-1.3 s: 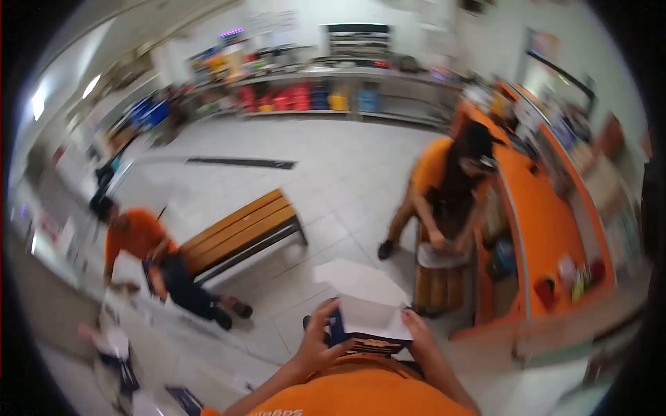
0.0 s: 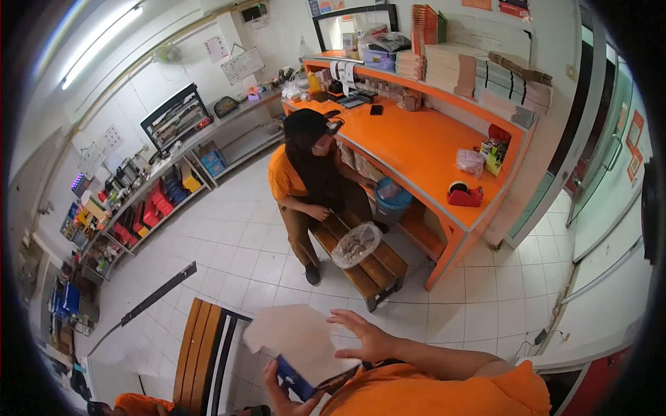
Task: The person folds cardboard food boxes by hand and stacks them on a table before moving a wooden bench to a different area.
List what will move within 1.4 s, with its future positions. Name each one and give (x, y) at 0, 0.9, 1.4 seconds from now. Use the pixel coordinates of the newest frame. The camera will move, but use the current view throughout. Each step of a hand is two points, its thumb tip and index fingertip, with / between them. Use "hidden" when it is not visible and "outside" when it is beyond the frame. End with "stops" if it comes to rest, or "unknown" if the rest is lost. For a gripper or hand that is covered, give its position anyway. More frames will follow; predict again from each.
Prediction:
blue and white cardboard food box: (302, 352) (327, 374) (317, 376)
left hand: (319, 390)/(274, 363) (302, 371)/(294, 363) (287, 380)/(265, 376)
right hand: (337, 351)/(328, 319) (321, 354)/(320, 351) (319, 351)/(324, 351)

